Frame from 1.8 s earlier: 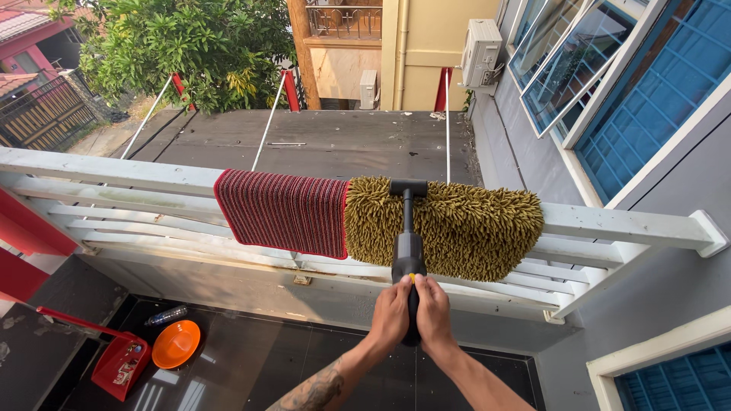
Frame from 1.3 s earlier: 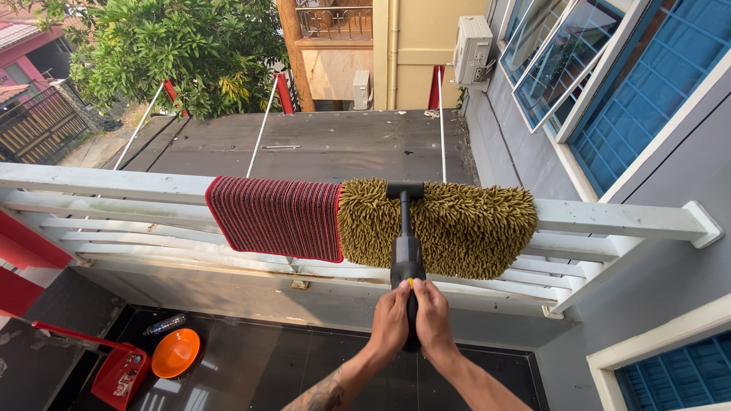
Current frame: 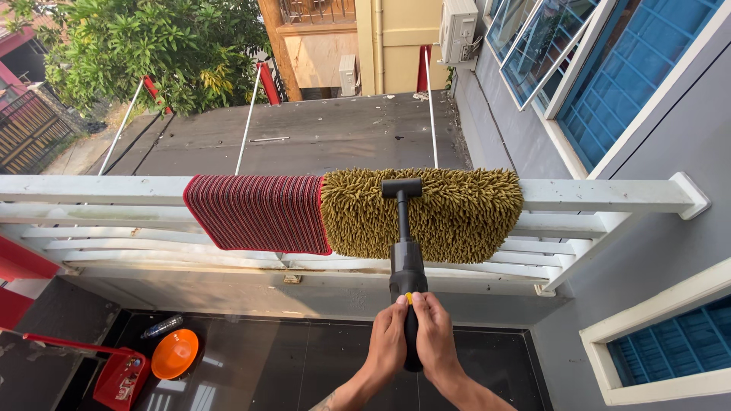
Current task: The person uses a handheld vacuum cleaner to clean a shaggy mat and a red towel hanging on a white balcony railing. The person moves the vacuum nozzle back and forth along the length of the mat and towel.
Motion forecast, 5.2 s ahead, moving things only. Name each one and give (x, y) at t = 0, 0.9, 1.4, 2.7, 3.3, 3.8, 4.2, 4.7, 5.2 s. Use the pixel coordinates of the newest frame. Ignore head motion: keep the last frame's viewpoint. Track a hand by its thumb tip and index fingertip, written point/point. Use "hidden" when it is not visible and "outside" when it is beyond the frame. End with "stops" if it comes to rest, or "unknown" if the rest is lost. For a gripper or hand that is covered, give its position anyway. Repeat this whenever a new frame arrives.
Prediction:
black handheld vacuum cleaner: (408, 267) (412, 257) (419, 259) (431, 241) (437, 241) (441, 245) (442, 255) (446, 251) (450, 250)
left hand: (400, 296)/(412, 319) (406, 285)/(418, 309) (411, 289)/(422, 314) (422, 266)/(436, 292) (436, 270)/(441, 282) (438, 277)/(444, 290) (433, 285)/(441, 297) (441, 278)/(448, 291) (444, 277)/(448, 293)
right hand: (418, 294)/(407, 308) (424, 285)/(412, 298) (429, 287)/(417, 299) (440, 265)/(429, 278) (449, 265)/(439, 278) (453, 269)/(440, 280) (450, 279)/(439, 290) (455, 276)/(444, 291) (457, 274)/(447, 289)

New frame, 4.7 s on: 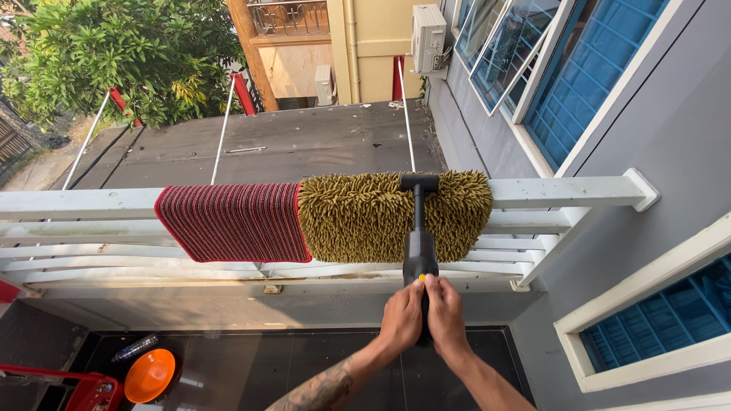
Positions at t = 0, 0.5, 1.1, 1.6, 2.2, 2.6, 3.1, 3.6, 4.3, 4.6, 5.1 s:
black handheld vacuum cleaner: (420, 253) (424, 252) (429, 240) (434, 240) (441, 242) (448, 243) (457, 238) (463, 241) (473, 256) (480, 244) (484, 253)
left hand: (417, 279)/(425, 292) (420, 278)/(425, 294) (423, 261)/(429, 278) (431, 264)/(435, 283) (438, 264)/(441, 284) (445, 265)/(449, 284) (454, 261)/(458, 279) (460, 263)/(463, 284) (471, 279)/(474, 298) (477, 264)/(480, 283) (481, 276)/(484, 296)
right hand: (430, 277)/(421, 292) (431, 275)/(424, 290) (436, 261)/(426, 271) (444, 261)/(434, 275) (451, 263)/(441, 275) (458, 264)/(448, 277) (467, 260)/(459, 276) (473, 262)/(463, 276) (485, 281)/(473, 292) (491, 264)/(480, 277) (496, 277)/(484, 289)

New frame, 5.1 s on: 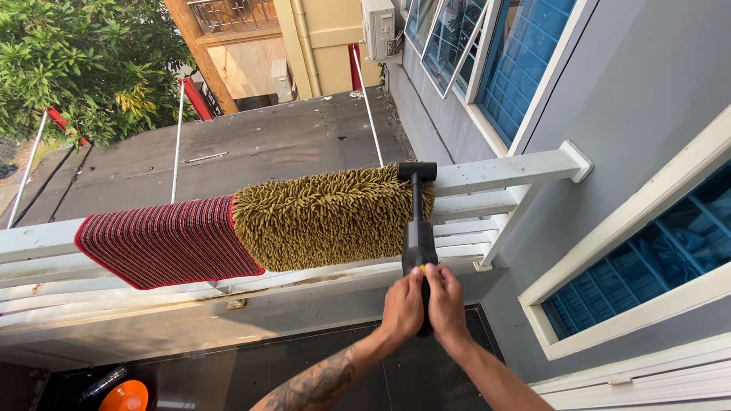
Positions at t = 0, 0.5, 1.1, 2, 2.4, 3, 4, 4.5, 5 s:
black handheld vacuum cleaner: (419, 243) (420, 246) (420, 229) (414, 262) (405, 243) (394, 244) (386, 238) (380, 241) (372, 232)
left hand: (416, 267)/(423, 286) (417, 273)/(425, 289) (416, 251)/(424, 272) (412, 291)/(423, 310) (405, 268)/(412, 286) (391, 270)/(399, 288) (380, 264)/(390, 286) (372, 269)/(383, 290) (367, 258)/(380, 280)
right hand: (431, 266)/(423, 279) (433, 270)/(425, 284) (431, 247)/(427, 264) (427, 286)/(418, 305) (418, 265)/(408, 278) (410, 266)/(399, 278) (397, 258)/(389, 274) (392, 265)/(382, 279) (386, 249)/(373, 259)

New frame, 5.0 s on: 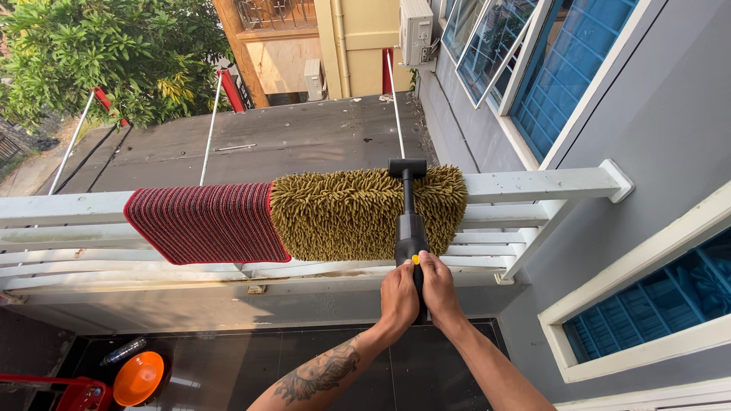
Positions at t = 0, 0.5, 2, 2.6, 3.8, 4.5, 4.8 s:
black handheld vacuum cleaner: (411, 235) (409, 257) (395, 246) (391, 271) (386, 270) (376, 269) (373, 242)
left hand: (406, 260)/(415, 283) (403, 284)/(413, 303) (393, 271)/(399, 291) (387, 305)/(398, 317) (386, 302)/(394, 317) (374, 304)/(386, 317) (373, 266)/(380, 281)
right hand: (424, 253)/(410, 262) (422, 278)/(408, 287) (407, 264)/(395, 274) (401, 301)/(393, 317) (401, 297)/(389, 310) (390, 297)/(381, 315) (386, 260)/(376, 272)

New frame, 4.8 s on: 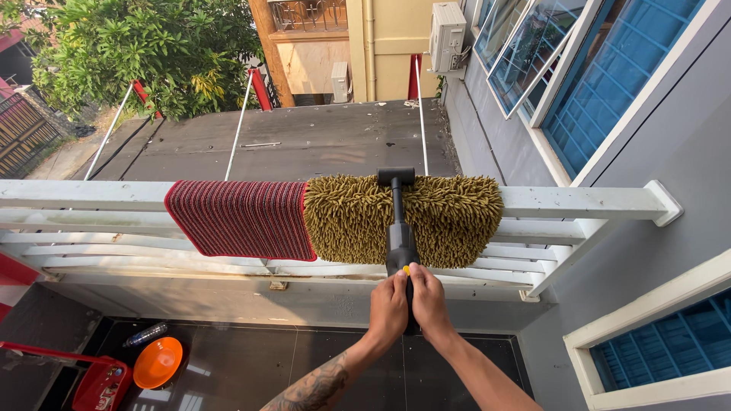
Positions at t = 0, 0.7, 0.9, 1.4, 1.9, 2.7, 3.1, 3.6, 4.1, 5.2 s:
black handheld vacuum cleaner: (402, 245) (395, 246) (396, 256) (392, 245) (388, 256) (380, 241) (378, 274) (376, 273) (370, 255) (359, 242)
left hand: (401, 270)/(406, 285) (394, 271)/(401, 284) (393, 284)/(400, 299) (390, 272)/(397, 285) (386, 283)/(393, 295) (376, 268)/(385, 284) (375, 310)/(387, 321) (373, 307)/(386, 323) (368, 287)/(377, 305) (358, 269)/(367, 288)
right hand: (415, 265)/(402, 277) (408, 265)/(396, 277) (408, 279)/(399, 294) (404, 267)/(396, 281) (402, 277)/(391, 288) (393, 260)/(385, 273) (392, 301)/(384, 314) (390, 298)/(380, 312) (384, 276)/(375, 294) (371, 258)/(366, 276)

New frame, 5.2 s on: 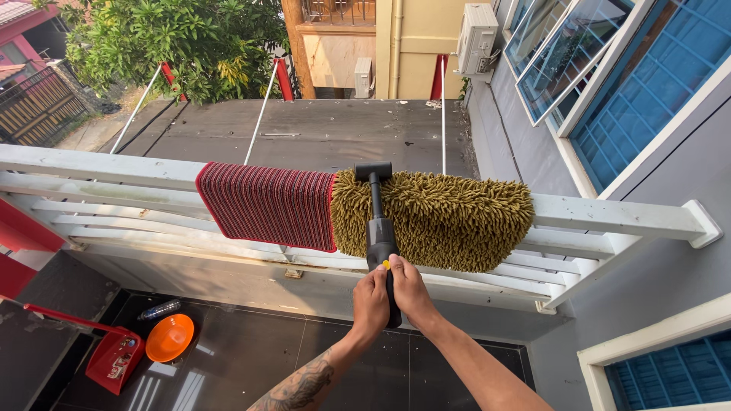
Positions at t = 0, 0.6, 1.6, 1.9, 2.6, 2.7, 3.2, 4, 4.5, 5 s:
black handheld vacuum cleaner: (382, 240) (376, 237) (367, 267) (363, 240) (360, 237) (360, 239) (360, 242) (361, 232) (366, 243) (372, 268)
left hand: (379, 267)/(386, 287) (377, 262)/(383, 279) (365, 302)/(376, 319) (358, 265)/(367, 285) (354, 261)/(363, 281) (354, 264)/(362, 284) (356, 266)/(364, 282) (356, 255)/(365, 276) (358, 267)/(367, 287) (364, 300)/(376, 317)
right hand: (393, 257)/(386, 274) (389, 252)/(383, 268) (381, 290)/(375, 302) (373, 255)/(366, 268) (370, 254)/(361, 265) (370, 258)/(361, 271) (372, 259)/(364, 271) (372, 248)/(364, 258) (376, 262)/(366, 272) (380, 291)/(373, 306)

